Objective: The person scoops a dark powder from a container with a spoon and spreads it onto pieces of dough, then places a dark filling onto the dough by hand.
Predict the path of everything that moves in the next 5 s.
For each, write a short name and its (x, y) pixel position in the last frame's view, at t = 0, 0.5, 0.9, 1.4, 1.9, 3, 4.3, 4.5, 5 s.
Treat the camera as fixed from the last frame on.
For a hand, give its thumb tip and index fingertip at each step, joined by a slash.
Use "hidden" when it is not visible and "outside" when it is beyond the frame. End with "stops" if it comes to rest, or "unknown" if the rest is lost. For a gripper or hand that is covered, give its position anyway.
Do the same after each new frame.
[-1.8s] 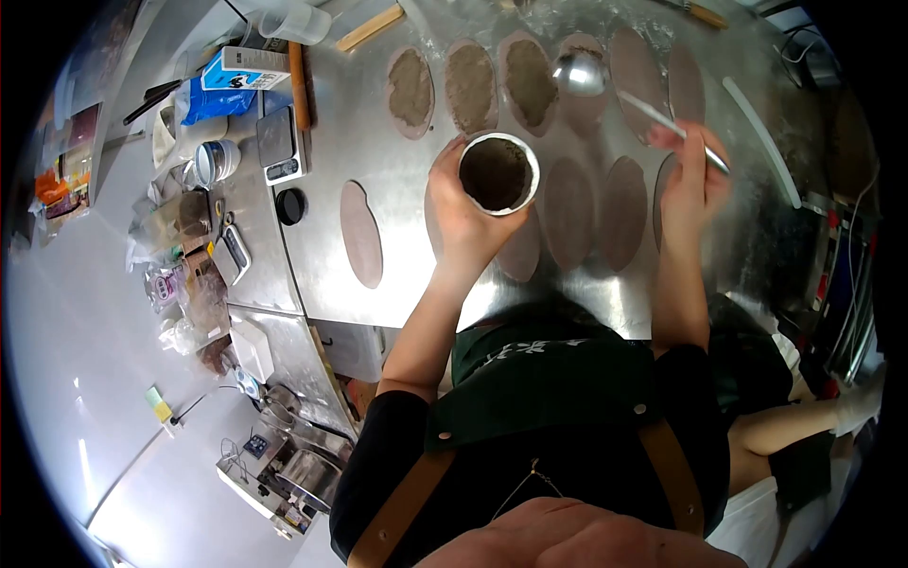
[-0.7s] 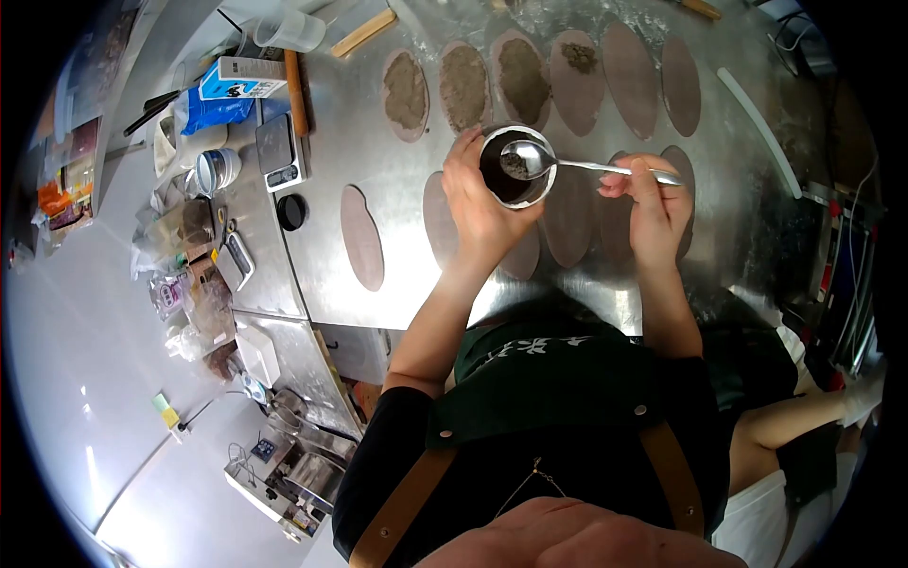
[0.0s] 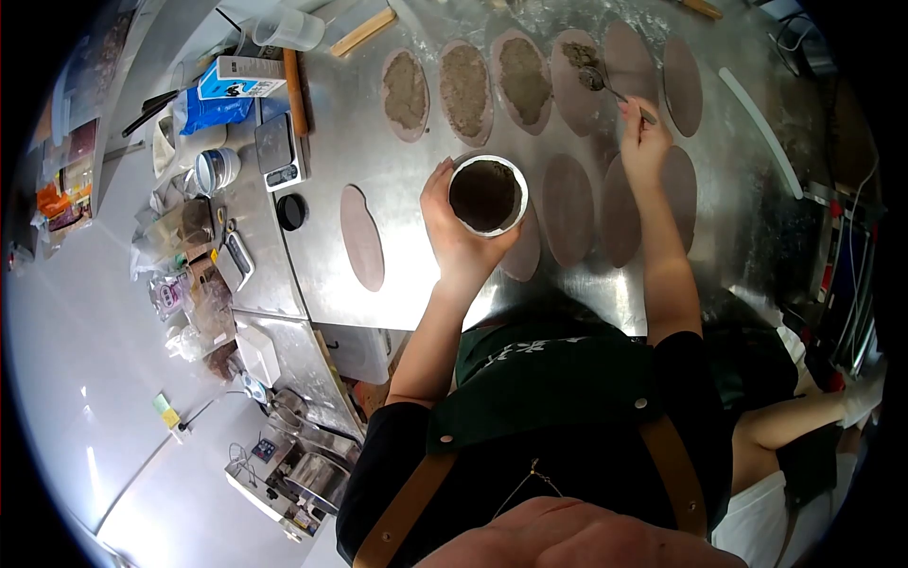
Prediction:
clear jar of dark powder with white rim: (487, 196) (489, 202) (490, 204) (490, 206) (490, 210) (494, 216) (495, 213) (490, 224) (491, 248)
metal spoon: (613, 92) (604, 96) (622, 70) (616, 74) (610, 66) (615, 70) (604, 83) (609, 86) (602, 73)
left hand: (515, 210)/(452, 166) (515, 216)/(455, 172) (516, 218)/(454, 175) (516, 223)/(456, 177) (517, 228)/(456, 181) (520, 235)/(460, 186) (525, 237)/(464, 178) (522, 245)/(459, 193) (524, 265)/(452, 225)
right hand: (629, 104)/(627, 100) (615, 108)/(612, 102) (651, 84)/(643, 81) (646, 94)/(637, 93) (637, 72)/(627, 71) (644, 79)/(634, 78) (623, 87)/(624, 87) (622, 103)/(623, 100) (619, 94)/(611, 81)

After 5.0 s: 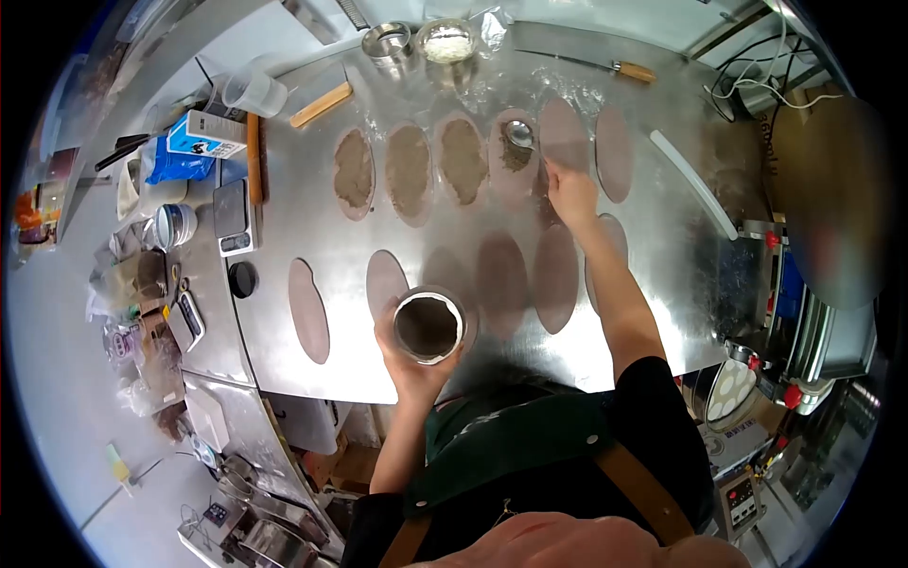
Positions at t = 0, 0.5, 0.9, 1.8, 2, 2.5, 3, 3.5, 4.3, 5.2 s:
clear jar of dark powder with white rim: (428, 325) (427, 318) (460, 326) (460, 333) (462, 334) (467, 337) stops
metal spoon: (536, 152) (544, 145) (536, 148) (536, 153) (534, 167) (527, 158) (543, 171) (541, 140) (540, 173) (543, 175)
left hand: (460, 339)/(392, 305) (458, 336)/(395, 295) (490, 341)/(423, 308) (490, 348)/(425, 315) (490, 348)/(426, 314) (494, 353)/(432, 317) stops
right hand: (551, 171)/(545, 159) (556, 163)/(550, 153) (554, 167)/(543, 156) (554, 171)/(541, 160) (555, 185)/(544, 171) (548, 179)/(536, 163) (567, 198)/(555, 178) (559, 164)/(548, 147) (559, 193)/(548, 179) (560, 200)/(551, 184)

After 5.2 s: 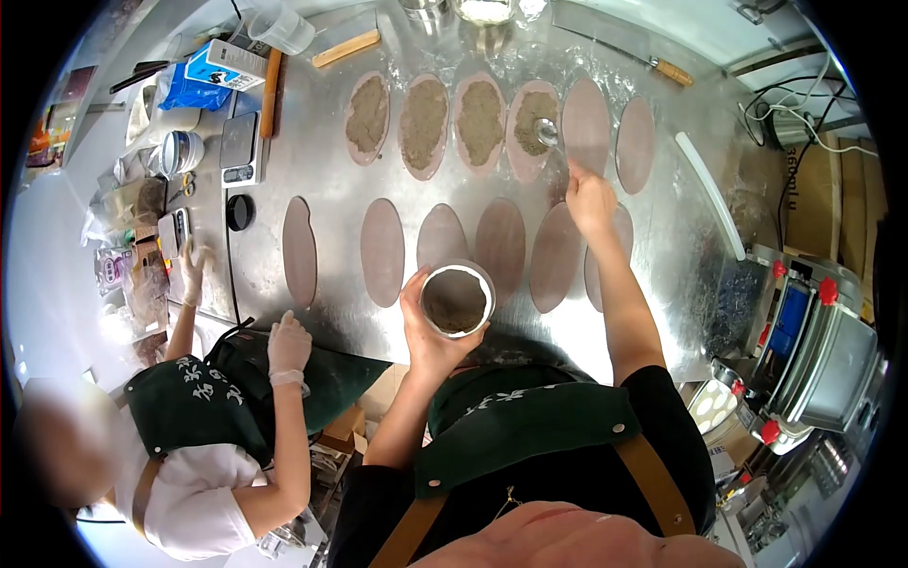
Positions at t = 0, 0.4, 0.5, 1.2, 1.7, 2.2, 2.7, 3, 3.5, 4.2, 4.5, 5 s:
clear jar of dark powder with white rim: (457, 298) (461, 298) (460, 298) (460, 302) (463, 302) (463, 302) (463, 302) (463, 303) (469, 318) (495, 320) (527, 323) (611, 303)
metal spoon: (560, 151) (546, 151) (545, 151) (547, 177) (559, 153) (551, 151) (549, 153) (549, 116) (565, 122) (532, 339) (549, 340) (637, 309)
left hand: (482, 322)/(425, 273) (484, 322)/(429, 272) (484, 322)/(428, 272) (483, 325)/(427, 276) (485, 325)/(432, 276) (485, 324)/(431, 276) (487, 326)/(435, 276) (485, 327)/(432, 278) (495, 339)/(436, 297) (507, 332)/(472, 301) (530, 337)/(516, 304) (607, 314)/(613, 279)
right hand: (574, 178)/(567, 161) (561, 180)/(554, 160) (558, 179)/(551, 158) (564, 206)/(557, 182) (574, 183)/(569, 162) (569, 178)/(560, 157) (567, 181)/(558, 161) (564, 141)/(560, 131) (580, 152)/(571, 134) (577, 370)/(576, 367) (577, 371)/(577, 366) (660, 327)/(656, 318)

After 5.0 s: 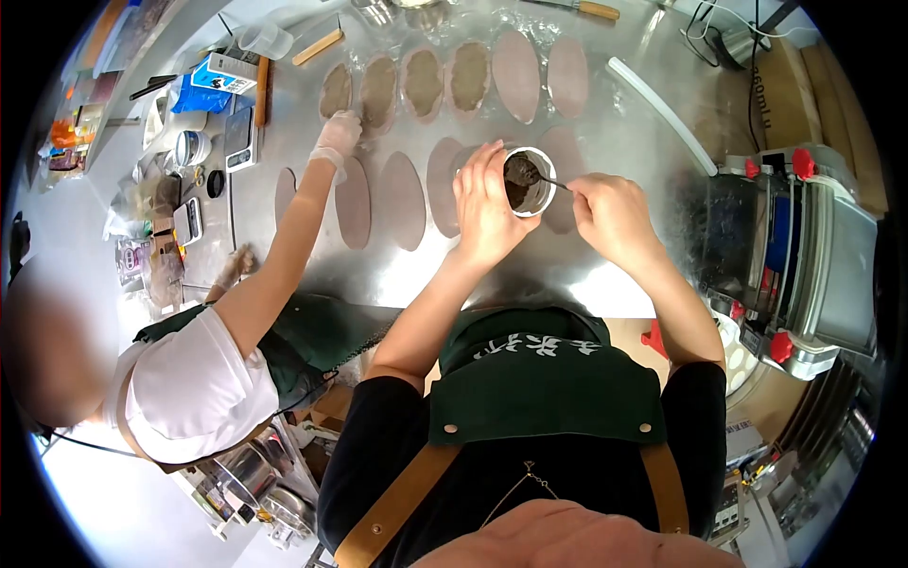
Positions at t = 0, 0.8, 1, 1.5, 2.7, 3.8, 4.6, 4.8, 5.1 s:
clear jar of dark powder with white rim: (524, 182) (462, 152) (455, 166) (450, 176) (466, 147) (441, 157) (446, 170) (447, 173) (453, 177)
metal spoon: (550, 182) (549, 68) (538, 62) (532, 60) (489, 149) (542, 82) stops
left hand: (533, 203)/(506, 149) (488, 174)/(434, 125) (480, 190)/(426, 139) (473, 201)/(421, 153) (484, 180)/(448, 119) (464, 172)/(412, 130) (470, 192)/(416, 146) (472, 195)/(416, 149) (475, 197)/(423, 152)
right hand: (582, 198)/(575, 191) (570, 78)/(566, 75) (553, 73)/(552, 70) (548, 81)/(542, 74) (522, 173)/(518, 166) (560, 93)/(558, 89) stops

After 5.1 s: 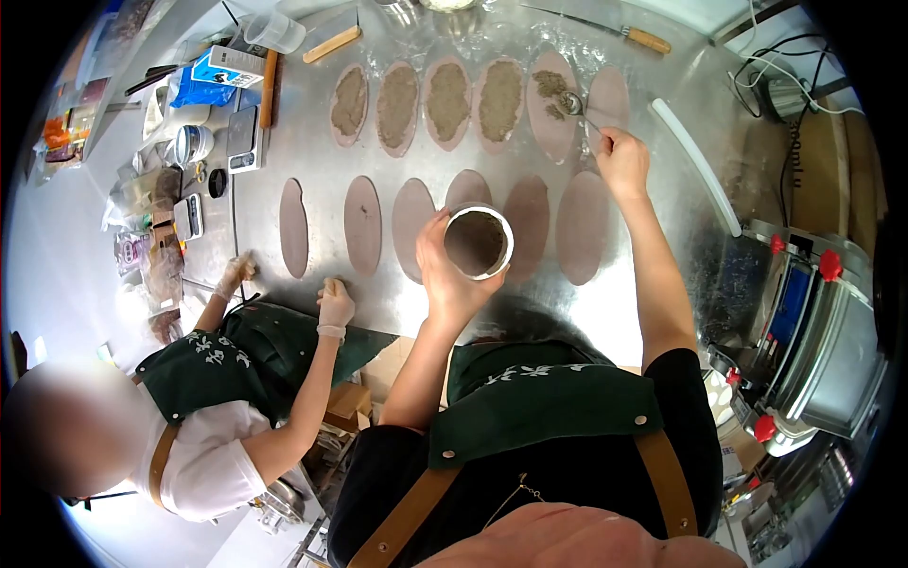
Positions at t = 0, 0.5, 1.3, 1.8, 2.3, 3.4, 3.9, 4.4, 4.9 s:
clear jar of dark powder with white rim: (478, 241) (514, 267) (495, 265) (483, 266) hidden (487, 272) stops
metal spoon: (589, 122) (635, 112) (603, 96) (567, 81) (580, 82) (581, 110) (570, 91) (572, 95) (579, 105)
left hand: (498, 260)/(448, 215) (533, 283)/(485, 242) (517, 283)/(463, 240) (504, 285)/(452, 242) unknown
right hand: (605, 138)/(602, 131) (648, 134)/(645, 127) (621, 117)/(618, 107) (585, 97)/(581, 97) (596, 92)/(592, 89) (598, 127)/(595, 122) (587, 103)/(582, 97) (588, 111)/(584, 105) (592, 115)/(590, 111)

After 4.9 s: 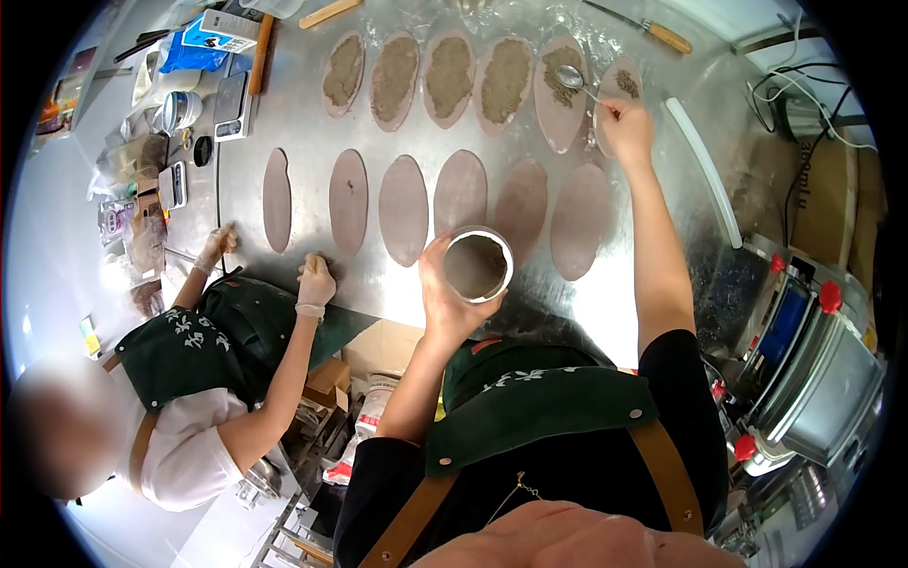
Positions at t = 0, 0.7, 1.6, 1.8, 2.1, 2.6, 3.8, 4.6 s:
clear jar of dark powder with white rim: (477, 266) (482, 267) (479, 270) (480, 272) (480, 274) (481, 277) hidden (492, 284)
metal spoon: (590, 94) (590, 124) (582, 121) (582, 128) (579, 115) (583, 121) (582, 75) (575, 138)
right hand: (604, 106)/(602, 102) (605, 144)/(602, 137) (597, 137)/(595, 131) (596, 149)/(594, 143) (595, 136)/(592, 128) (598, 142)/(595, 134) (593, 93)/(588, 86) (594, 159)/(590, 148)

